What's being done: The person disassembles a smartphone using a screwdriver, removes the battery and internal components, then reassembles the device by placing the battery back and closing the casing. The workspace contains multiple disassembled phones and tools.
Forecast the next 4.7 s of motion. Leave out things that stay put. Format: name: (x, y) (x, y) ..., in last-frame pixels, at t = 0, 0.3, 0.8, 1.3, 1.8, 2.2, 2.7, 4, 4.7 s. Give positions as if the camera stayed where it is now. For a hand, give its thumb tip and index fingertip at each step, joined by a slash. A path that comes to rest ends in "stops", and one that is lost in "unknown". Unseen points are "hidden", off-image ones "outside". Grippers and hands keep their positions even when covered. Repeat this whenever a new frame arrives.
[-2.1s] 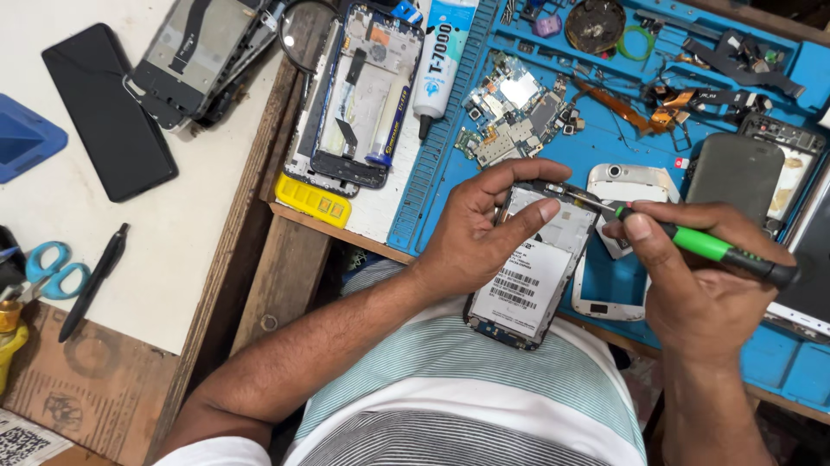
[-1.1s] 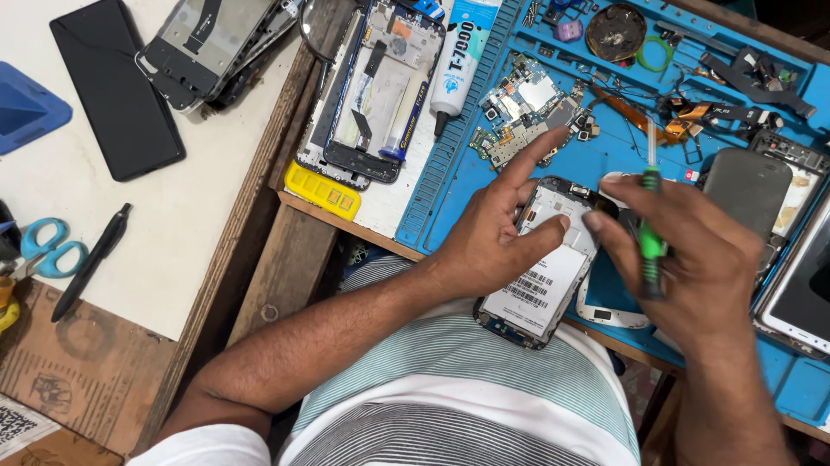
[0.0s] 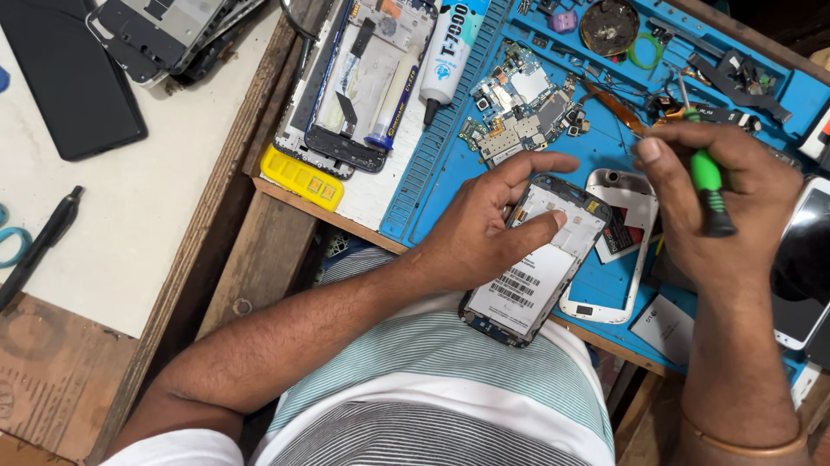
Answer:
opened smartphone chassis with barcode label: (536, 260) (529, 255) (535, 247) (539, 252) (559, 262) (550, 241) (566, 195) (570, 198) (522, 197)
green and black screwdriver: (704, 168) (662, 124) (652, 242) (656, 241) (687, 257) (657, 252) (656, 247) hidden hidden
small blue circuit board with flex cable: (495, 328) (486, 326) (495, 321) (497, 324) (518, 327) (526, 322) (568, 284) (602, 271) (569, 134)
left hand: (554, 225)/(570, 168) (559, 220)/(570, 166) (561, 219)/(572, 157) (558, 213)/(582, 181) (558, 260)/(575, 231) (537, 214)/(555, 203) (535, 190)/(552, 169) (540, 196)/(485, 59) (533, 193)/(531, 170)
right hand: (644, 137)/(655, 127) (603, 116)/(620, 93) (602, 228)/(607, 218) (608, 227)/(607, 222) (657, 223)/(633, 234) (622, 234)/(610, 218) (620, 232)/(609, 220) (624, 236)/(617, 203) (602, 205)/(601, 169)

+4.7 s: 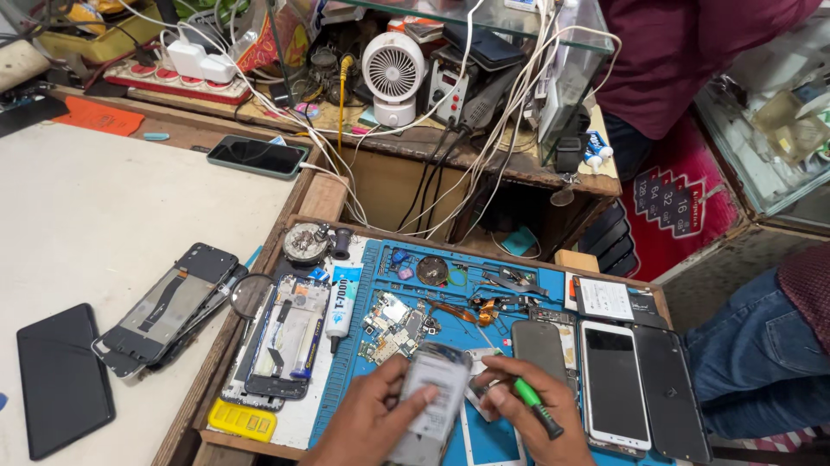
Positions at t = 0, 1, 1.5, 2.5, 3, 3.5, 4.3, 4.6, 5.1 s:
opened smartphone chassis with barcode label: (431, 408) (432, 426) (436, 433) (433, 437) (450, 429) stops
green and black screwdriver: hidden (521, 436) (543, 404) (537, 396) (504, 406) (520, 426) (519, 394) stops
small blue circuit board with flex cable: (445, 353) (423, 376) (430, 385) (428, 395) (449, 385) (453, 394) (450, 388) stops
left hand: (434, 403)/(433, 385) (443, 391)/(454, 363) (452, 403)/(462, 374) (453, 413)/(464, 390) (465, 427)/(470, 376) (462, 433)/(470, 380) (459, 427)/(471, 380) (458, 423)/(469, 382) (453, 421)/(460, 377)
right hand: (495, 395)/(485, 367) (509, 426)/(492, 389) (535, 392)/(510, 387) (544, 385)/(513, 395) (470, 401)/(476, 380) (474, 409)/(490, 399) (497, 391)/(497, 385) (501, 382)/(495, 383) (486, 399)/(492, 375)

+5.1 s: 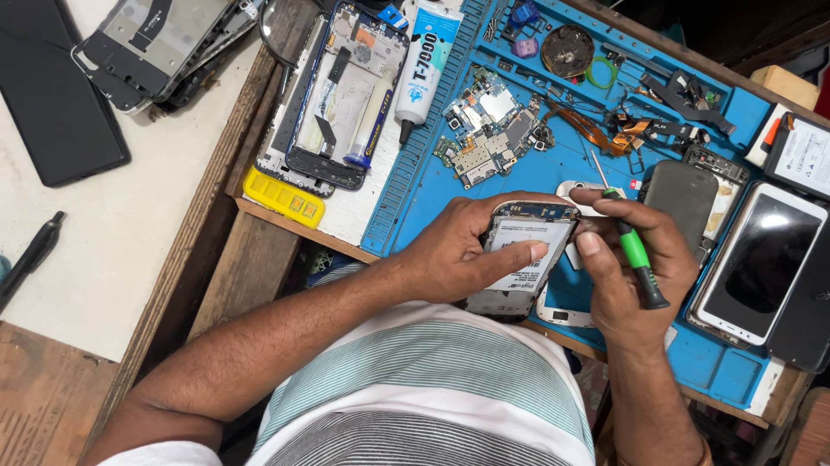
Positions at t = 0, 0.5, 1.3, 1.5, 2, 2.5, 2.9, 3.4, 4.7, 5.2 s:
opened smartphone chassis with barcode label: (521, 258) (553, 267) (546, 259) (546, 261) (549, 262) (546, 264) (550, 261) (548, 263) (529, 274) (524, 262)
green and black screwdriver: (629, 239) (649, 271) (632, 269) (640, 272) (642, 261) (651, 276) (654, 272) (641, 276) (633, 256) (639, 246)
small blue circuit board with flex cable: (538, 210) (572, 249) (559, 225) (566, 227) (567, 241) (570, 233) (572, 241) (563, 240) (566, 228) (571, 210)
left hand: (539, 251)/(559, 204) (555, 282)/(593, 222) (552, 264)/(577, 206) (563, 263)/(598, 198) (570, 269)/(601, 217) (575, 269)/(602, 222) (565, 274)/(604, 216) (564, 274)/(600, 221) (575, 275)/(606, 215) (564, 260)/(584, 222)
right hand: (586, 238)/(602, 213) (602, 247)/(619, 235) (600, 244)/(618, 234) (606, 246)/(623, 236) (597, 255)/(609, 249) (602, 255)/(613, 257) (595, 255)/(612, 248) (593, 258)/(598, 251) (582, 245)/(586, 236) (597, 226)/(593, 217)

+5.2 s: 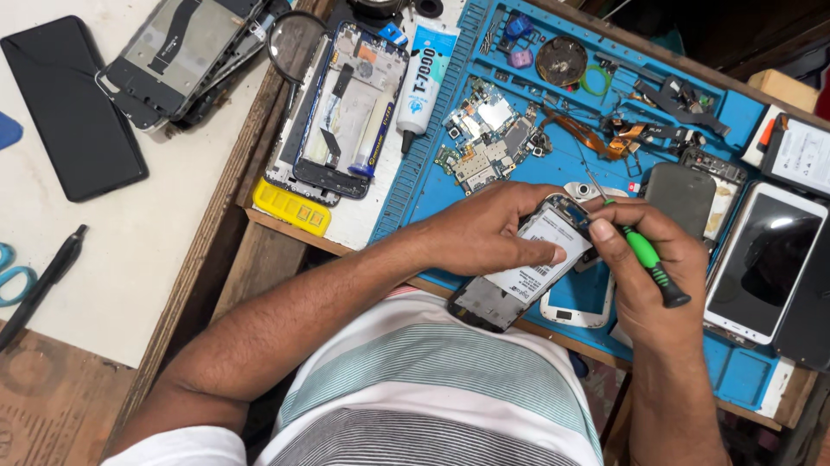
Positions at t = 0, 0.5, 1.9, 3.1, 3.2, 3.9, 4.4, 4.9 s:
opened smartphone chassis with barcode label: (525, 264) (528, 268) (521, 266) (533, 287) (532, 287) (532, 284) (529, 271) (530, 276)
green and black screwdriver: (638, 245) (635, 260) (612, 269) (677, 343) (668, 346) (670, 289) (644, 308) (660, 258)
small blue circuit board with flex cable: (569, 211) (574, 225) (557, 231) (569, 275) (567, 275) (566, 265) (562, 246) (569, 252)
left hand: (565, 260)/(583, 223) (554, 268)/(597, 208) (547, 275)/(567, 227) (530, 255)/(571, 251) (531, 255)/(572, 251) (528, 247)/(562, 248) (524, 232)/(560, 234) (534, 238)/(564, 242)
right hand: (596, 226)/(592, 218) (584, 246)/(592, 239) (562, 252)/(575, 231) (606, 297)/(627, 299) (601, 300)/(623, 298) (611, 271)/(618, 268) (585, 275)/(605, 271) (605, 257)/(610, 249)

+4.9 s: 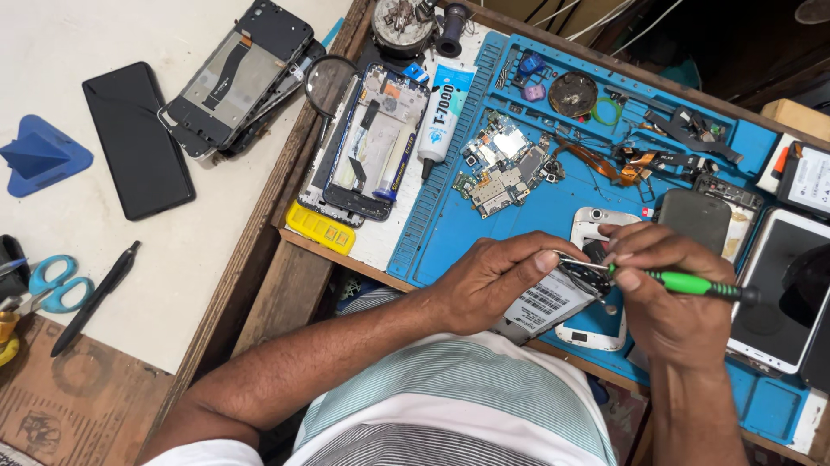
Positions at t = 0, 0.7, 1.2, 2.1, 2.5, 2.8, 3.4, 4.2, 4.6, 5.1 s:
opened smartphone chassis with barcode label: (547, 298) (547, 292) (554, 276) (549, 284) (535, 286) (541, 278) (550, 283) (553, 294) (528, 290) (520, 287)
green and black screwdriver: (677, 282) (666, 269) (683, 320) (601, 315) (573, 306) (566, 333) (654, 320) (659, 362) (637, 316) (628, 311)
small blue circuit board with flex cable: (585, 274) (587, 263) (586, 231) (580, 238) (561, 235) (568, 235) (584, 237) (586, 294) (573, 268) (568, 282)
left hand: (550, 260)/(581, 265) (550, 246)/(593, 244) (548, 247)/(569, 203) (552, 259)/(570, 212) (544, 261)/(558, 212) (544, 254)/(559, 209) (556, 260)/(568, 209) (553, 295)/(562, 282) (539, 271)/(549, 265) (544, 283)/(530, 272)
right hand: (622, 280)/(627, 273) (625, 262)/(621, 258) (639, 273)/(627, 257) (579, 258)/(587, 253) (567, 265)/(577, 244) (559, 288)/(562, 279) (605, 278)/(610, 264) (597, 304)/(611, 293) (589, 275)/(601, 250) (570, 274)/(574, 243)

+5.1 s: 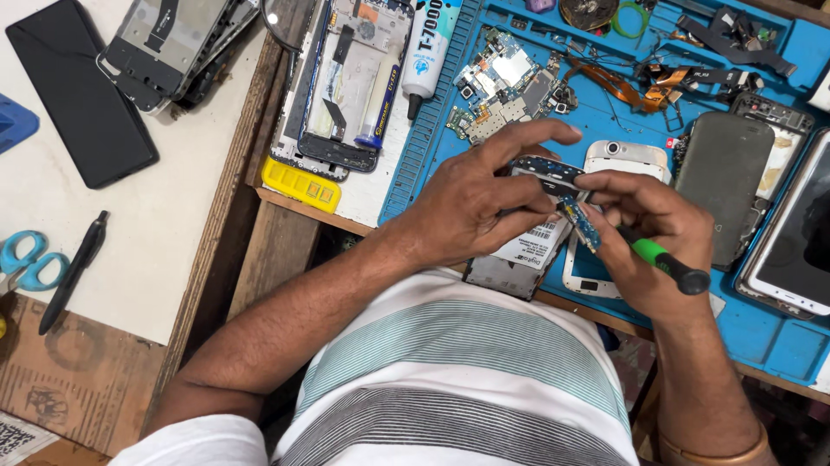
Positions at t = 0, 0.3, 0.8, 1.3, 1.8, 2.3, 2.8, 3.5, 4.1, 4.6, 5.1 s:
opened smartphone chassis with barcode label: (528, 230) (525, 237) (525, 234) (529, 224) (524, 227) (522, 233) (533, 223) (522, 208) (514, 202) (516, 200) (423, 80)
green and black screwdriver: (647, 250) (642, 246) (638, 244) (625, 244) (617, 248) (619, 249) (619, 248) (638, 253) (743, 373) (806, 264) (744, 162)
small blue circuit board with flex cable: (581, 223) (590, 203) (581, 187) (586, 173) (595, 190) (589, 194) (592, 191) (600, 207) (716, 309) (784, 205) (713, 119)
left hand: (554, 225)/(539, 213) (539, 237)/(531, 230) (514, 249)/(502, 239) (509, 223)/(527, 218) (502, 231)/(506, 236) (488, 254)/(481, 247) (497, 249)/(507, 245) (521, 233)/(492, 216) (489, 205)/(511, 180) (497, 209)/(527, 98) (375, 54)/outside
right hand: (583, 214)/(588, 179) (577, 218)/(583, 186) (566, 213)/(567, 193) (564, 203)/(581, 179) (555, 222)/(564, 203) (553, 230)/(558, 211) (560, 224)/(560, 195) (576, 215)/(581, 210) (643, 294)/(646, 288) (719, 199)/(728, 201) (651, 119)/(664, 105)

